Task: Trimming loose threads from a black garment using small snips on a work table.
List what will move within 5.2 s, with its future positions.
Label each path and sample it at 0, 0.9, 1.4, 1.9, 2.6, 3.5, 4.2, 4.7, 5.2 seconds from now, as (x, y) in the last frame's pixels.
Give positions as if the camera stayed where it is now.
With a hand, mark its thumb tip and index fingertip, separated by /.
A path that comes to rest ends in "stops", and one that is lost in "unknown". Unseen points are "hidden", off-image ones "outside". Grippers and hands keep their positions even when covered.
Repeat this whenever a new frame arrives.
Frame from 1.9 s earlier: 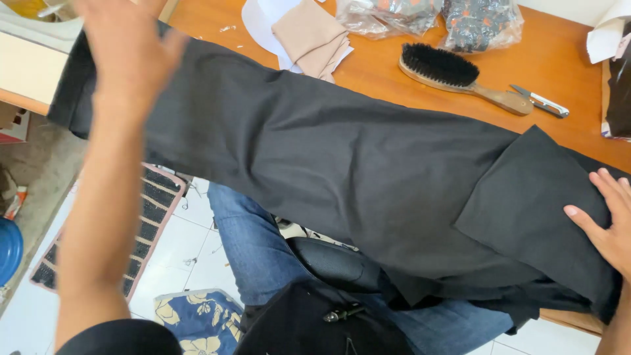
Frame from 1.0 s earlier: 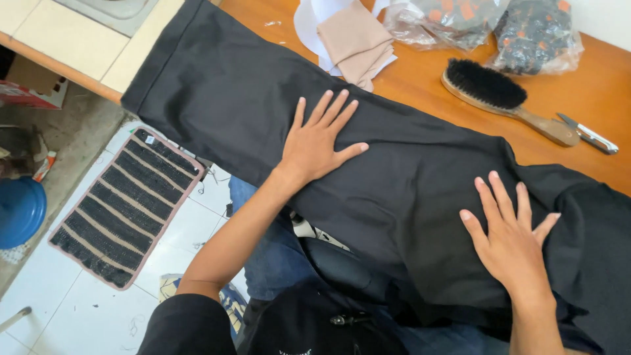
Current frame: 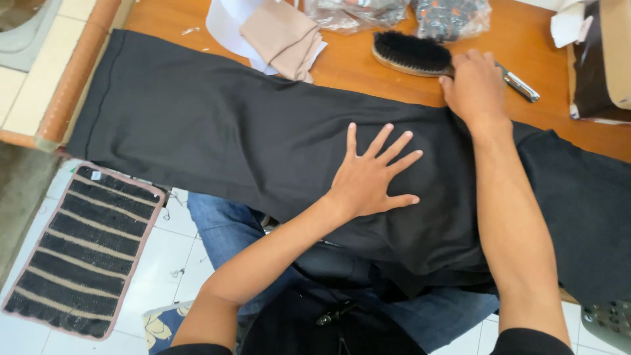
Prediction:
black trousers: (355, 168) (337, 158) (344, 178) (341, 168) (324, 170) (324, 170) (318, 175) (321, 172) (324, 173)
wooden brush with black bristles: (434, 59) (343, 66) (343, 105) (393, 67) stops
left hand: (418, 200)/(422, 151) (419, 194)/(417, 149) (202, 156)/(212, 161) (129, 157)/(129, 176) (174, 154)/(164, 146) (168, 207)/(174, 203) (166, 192)/(162, 199) (229, 179)/(222, 172) (174, 201)/(179, 203)
right hand: (442, 77)/(456, 69) (369, 98)/(361, 61) (368, 130)/(355, 100) (410, 86)/(419, 76) (347, 95)/(337, 84) (305, 142)/(300, 121) (246, 156)/(236, 131) (238, 172)/(228, 141) (239, 172)/(228, 141)

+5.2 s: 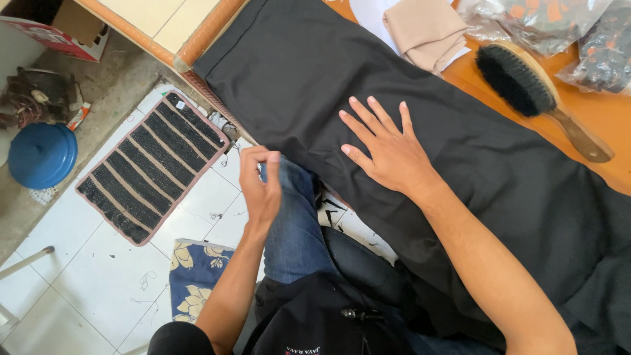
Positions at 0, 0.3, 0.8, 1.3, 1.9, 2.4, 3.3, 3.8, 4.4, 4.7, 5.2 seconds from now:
black trousers: (429, 177) (429, 177) (428, 185) (435, 182) (446, 184) (445, 181) (458, 186) (443, 183) (441, 184) (440, 184) (458, 190)
left hand: (273, 153)/(276, 156) (221, 150)/(223, 145) (226, 81)/(225, 91) (319, 93)/(312, 52) (358, 71)/(361, 40) (407, 88)/(407, 61) (381, 41)/(399, 20) (616, 234)/outside (598, 212)/(607, 199) (604, 200)/(597, 194) outside
right hand: (344, 149)/(342, 116) (344, 149)/(342, 115) (360, 163)/(356, 129) (363, 165)/(357, 127) (423, 137)/(411, 123) outside outside outside outside outside (623, 300)/(621, 275)

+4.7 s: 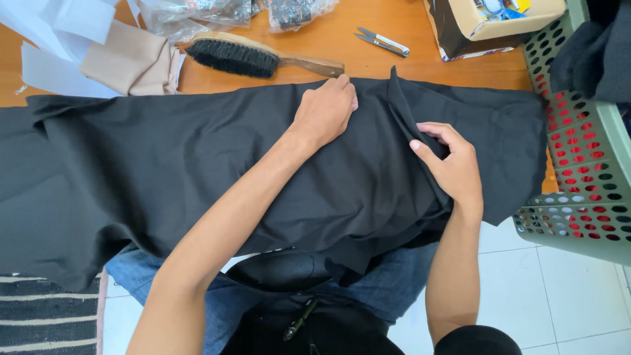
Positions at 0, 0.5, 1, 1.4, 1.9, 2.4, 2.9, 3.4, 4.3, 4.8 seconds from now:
left hand: (351, 105)/(346, 103) (384, 110)/(364, 105) (349, 117)/(339, 123) (337, 93)/(330, 87) (331, 106)/(307, 88) (252, 135)/(231, 111) (267, 132)/(248, 86) (299, 140)/(286, 103) (505, 207)/(504, 208) (409, 173)/(416, 167)
right hand: (411, 142)/(419, 129) (381, 178)/(372, 160) (513, 119)/(521, 104) (501, 115)/(527, 114) (486, 110)/(509, 97) (447, 140)/(460, 135) (477, 124)/(480, 116) (479, 125)/(480, 117) (482, 122)/(480, 124) (473, 125)/(472, 123)

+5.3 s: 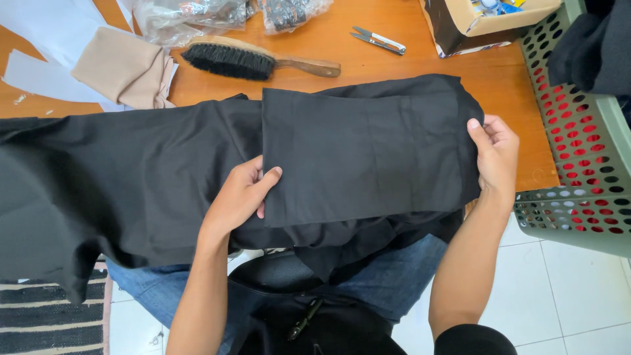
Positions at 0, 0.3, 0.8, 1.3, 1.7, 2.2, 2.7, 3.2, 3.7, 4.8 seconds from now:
black trousers: (251, 177) (251, 176) (252, 176) (231, 177) (244, 177) (253, 178) (258, 180) (257, 182) (263, 185) (254, 179)
left hand: (274, 172)/(278, 182) (284, 180)/(271, 189) (277, 188)/(269, 157) (314, 237)/(333, 212) (336, 201)/(338, 122) (408, 130)/(414, 85) (429, 100)/(421, 98) (416, 210)/(435, 176) (417, 162)/(419, 164) (290, 174)/(288, 174)
right hand: (473, 121)/(471, 119) (470, 120)/(473, 116) (399, 135)/(402, 132) (366, 134)/(365, 117) (433, 101)/(426, 91) (461, 134)/(473, 130) (474, 175)/(475, 155) (492, 156)/(483, 156) (487, 133)/(478, 132) (480, 136)/(471, 137)

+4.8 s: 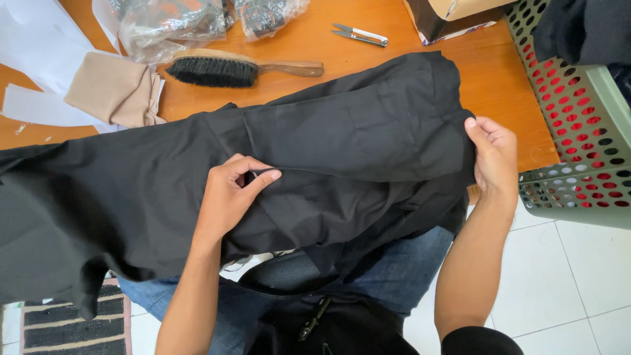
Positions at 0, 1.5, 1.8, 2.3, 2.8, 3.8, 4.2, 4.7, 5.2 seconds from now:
small metal thread snips: (361, 35) (361, 35) (361, 35) (361, 35) (361, 35) (361, 35) (361, 35) (365, 37) (432, 94)
left hand: (277, 175)/(276, 175) (290, 153)/(280, 171) (389, 152)/(360, 111) (349, 126)/(354, 114) (345, 129)/(346, 106) (363, 146)/(350, 149) (349, 150)/(347, 149) (342, 152)/(360, 145) (352, 147)/(365, 144)
right hand: (468, 120)/(459, 122) (459, 129)/(466, 122) (369, 168)/(376, 165) (379, 178)/(375, 169) (451, 141)/(454, 135) (423, 155)/(415, 157) (400, 132)/(398, 120) (366, 46)/(367, 42) (422, 112)/(428, 101)

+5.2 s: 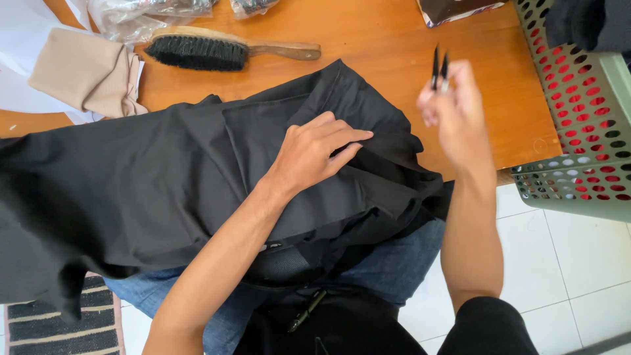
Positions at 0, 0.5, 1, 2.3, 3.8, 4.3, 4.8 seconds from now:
black trousers: (227, 177) (230, 179) (231, 178) (234, 181) (240, 181) stops
small metal thread snips: (440, 81) (432, 157) (446, 148) (477, 99) (465, 100) stops
left hand: (355, 139)/(368, 135) (378, 149)/(381, 146) (377, 149)/(380, 152) (423, 100)/(418, 18) (419, 112)/(419, 102) (409, 116)/(412, 116) (414, 117)/(418, 104)
right hand: (431, 101)/(438, 89) (397, 155)/(406, 148) (407, 144)/(414, 139) (450, 82)/(436, 93) (437, 96)/(440, 119) (439, 104)/(428, 113) (439, 102)/(429, 114)

